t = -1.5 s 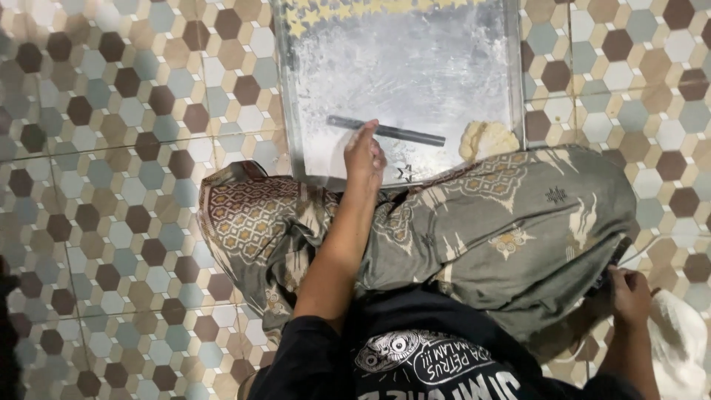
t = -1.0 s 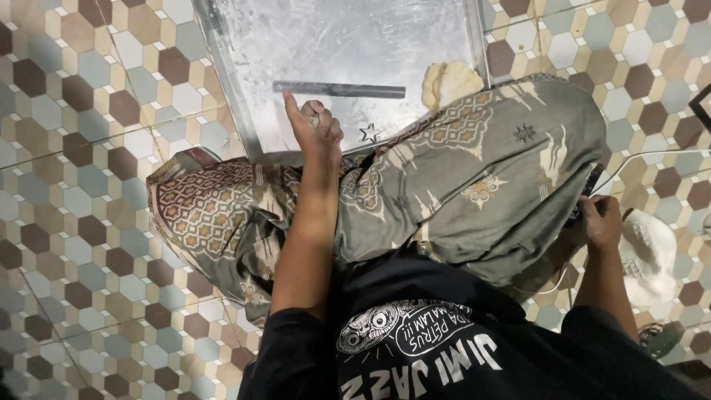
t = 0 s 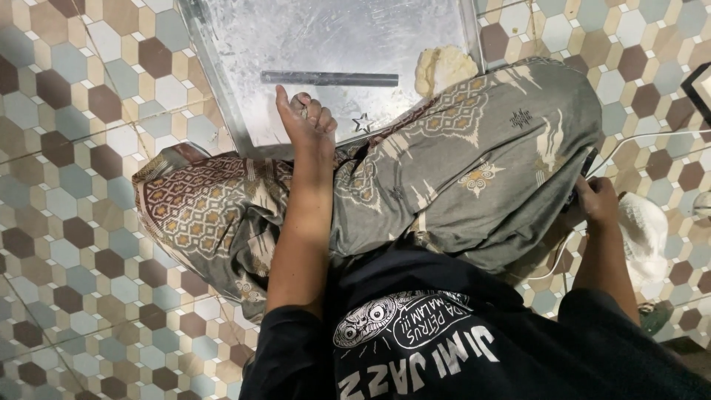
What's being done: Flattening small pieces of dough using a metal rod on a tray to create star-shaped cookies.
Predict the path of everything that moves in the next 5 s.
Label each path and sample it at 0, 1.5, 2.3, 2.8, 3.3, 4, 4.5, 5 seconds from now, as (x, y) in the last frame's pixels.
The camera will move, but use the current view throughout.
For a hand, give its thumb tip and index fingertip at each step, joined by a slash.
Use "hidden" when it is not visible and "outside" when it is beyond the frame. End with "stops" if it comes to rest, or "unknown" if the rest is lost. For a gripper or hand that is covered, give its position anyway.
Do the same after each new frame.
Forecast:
left hand: (272, 91)/(301, 104) (278, 87)/(303, 102) (278, 89)/(303, 103) (277, 91)/(302, 104) (312, 81)/(321, 77) (311, 70)/(317, 67) (310, 68)/(321, 86) (316, 70)/(310, 74)
right hand: (575, 176)/(584, 190) (582, 167)/(587, 185) (582, 168)/(589, 182) (585, 162)/(590, 182) (531, 84)/(538, 82) (372, 88)/(369, 78) (634, 127)/(638, 131) (593, 158)/(601, 174)

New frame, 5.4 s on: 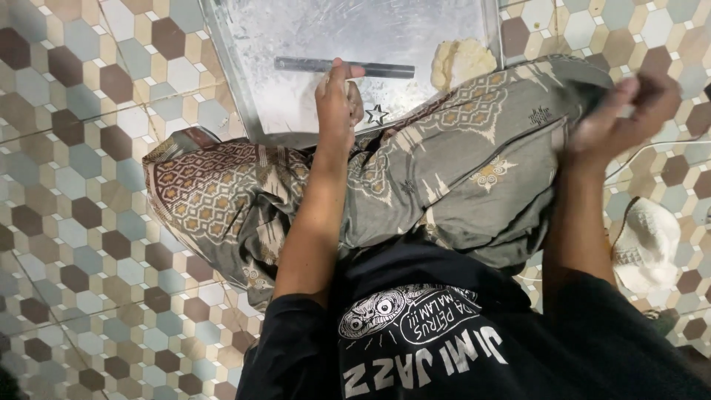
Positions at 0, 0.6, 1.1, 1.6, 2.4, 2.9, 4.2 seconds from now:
left hand: (339, 62)/(362, 70) (327, 67)/(378, 69) (330, 62)/(369, 71) (323, 69)/(336, 95) (326, 73)/(338, 95) (327, 72)/(339, 95) (331, 63)/(327, 47)
right hand: (630, 80)/(627, 77) (331, 68)/(346, 75) (330, 84)/(344, 89) (659, 103)/(643, 114) (600, 193)/(601, 201) (630, 196)/(621, 198) (372, 81)/(368, 58)

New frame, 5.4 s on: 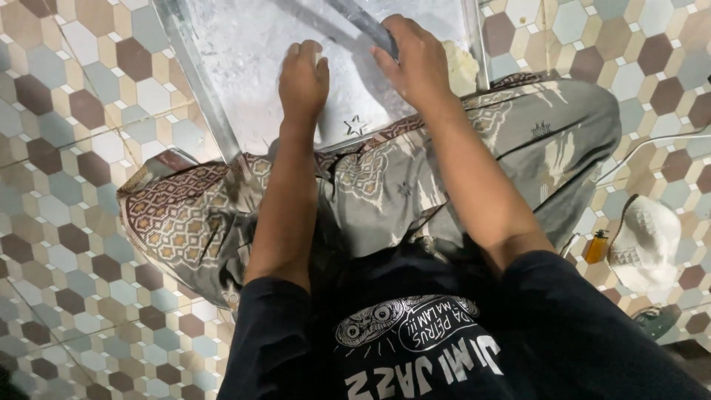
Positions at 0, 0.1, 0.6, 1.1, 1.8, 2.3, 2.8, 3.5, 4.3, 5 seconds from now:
dark metal rod: (364, 22) (340, 25) (326, 77) (337, 80) (339, 79) (331, 75) (333, 74) (331, 69) (331, 67) (333, 57)
left hand: (321, 64)/(318, 50) (326, 67)/(318, 41) (287, 40)/(282, 28) (306, 56)/(285, 38) (306, 54)/(285, 30) (304, 64)/(283, 43) (306, 59)/(287, 30) (307, 54)/(284, 23) (315, 71)/(289, 44) (302, 29)/(282, 5)
right hand: (378, 53)/(385, 31) (379, 60)/(381, 42) (354, 84)/(355, 74) (346, 84)/(361, 73) (341, 42)/outside (339, 41)/(342, 5) (345, 39)/outside (345, 36)/outside (342, 51)/(361, 9) (341, 14)/outside

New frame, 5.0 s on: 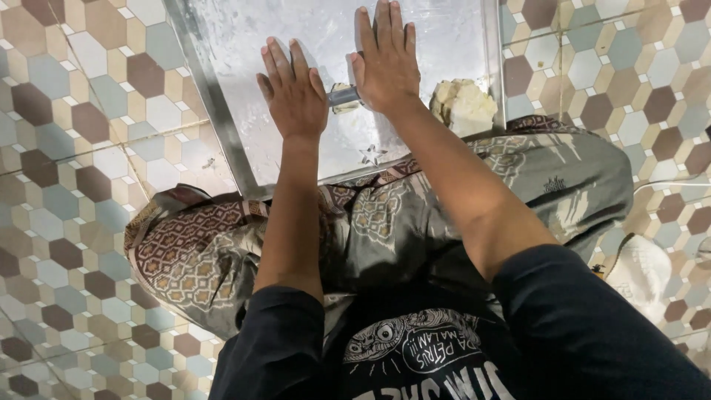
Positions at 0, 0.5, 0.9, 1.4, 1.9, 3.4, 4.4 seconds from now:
dark metal rod: (343, 97) (348, 98) (343, 96) (342, 101) (343, 123) (346, 138) (346, 140)
small piece of dough: (344, 98) (344, 98) (344, 98) (344, 98) (344, 98) (340, 98) (339, 77)
left hand: (312, 68)/(292, 42) (313, 64)/(291, 33) (315, 77)/(292, 48) (325, 98)/(298, 71) (326, 120)/(297, 94) (332, 95)/(322, 93) (335, 90)/(336, 70)
right hand: (355, 55)/(367, 9) (355, 41)/outside (357, 57)/(372, 15) (357, 87)/(380, 45) (359, 121)/(381, 76) (383, 141)/(374, 123) (378, 142)/(370, 130)

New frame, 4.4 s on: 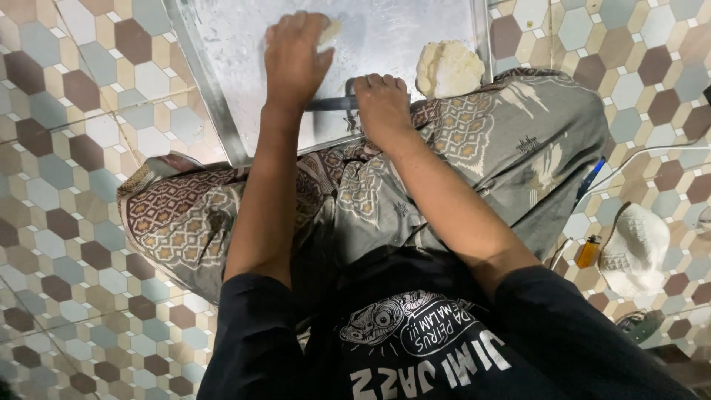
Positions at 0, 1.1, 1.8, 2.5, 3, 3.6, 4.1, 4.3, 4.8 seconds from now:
dark metal rod: (339, 103) (336, 103) (337, 103) (326, 42) (327, 38) (326, 41) (326, 39) (326, 32) (329, 25)
small piece of dough: (328, 33) (325, 37) (327, 36) (308, 13) stops
left hand: (325, 47)/(324, 26) (316, 74)/(312, 69) (312, 39)/(311, 40) (303, 18)/outside (298, 8)/outside (295, 20)/outside (298, 23)/outside (295, 8)/outside outside
right hand: (369, 105)/(362, 93) (371, 105)/(360, 90) (366, 106)/(361, 90) (351, 49)/(350, 34) (339, 5)/outside (338, 7)/outside (341, 4)/outside outside outside

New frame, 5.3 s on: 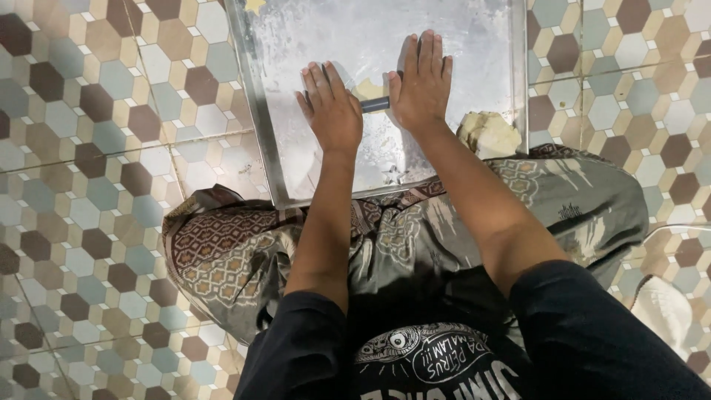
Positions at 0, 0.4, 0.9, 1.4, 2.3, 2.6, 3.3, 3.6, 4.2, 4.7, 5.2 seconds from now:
dark metal rod: (374, 104) (373, 103) (373, 107) (373, 108) (372, 102) (374, 99) (373, 111) (371, 121) (369, 116) (373, 108) (371, 107)
left hand: (347, 95)/(326, 65) (351, 98)/(328, 75) (348, 87)/(326, 63) (347, 89)/(330, 61) (348, 78)/(327, 49) (346, 70)/(325, 38) (352, 90)/(332, 65) (353, 110)/(332, 86) (352, 105)/(329, 82) (347, 82)/(328, 57) (348, 88)/(329, 62)
right hand: (393, 74)/(416, 37) (392, 81)/(416, 49) (391, 69)/(408, 32) (384, 70)/(406, 35) (390, 69)/(409, 30) (388, 59)/(410, 21) (389, 79)/(407, 44) (387, 99)/(403, 70) (385, 92)/(407, 63) (383, 67)/(408, 28) (383, 70)/(408, 32)

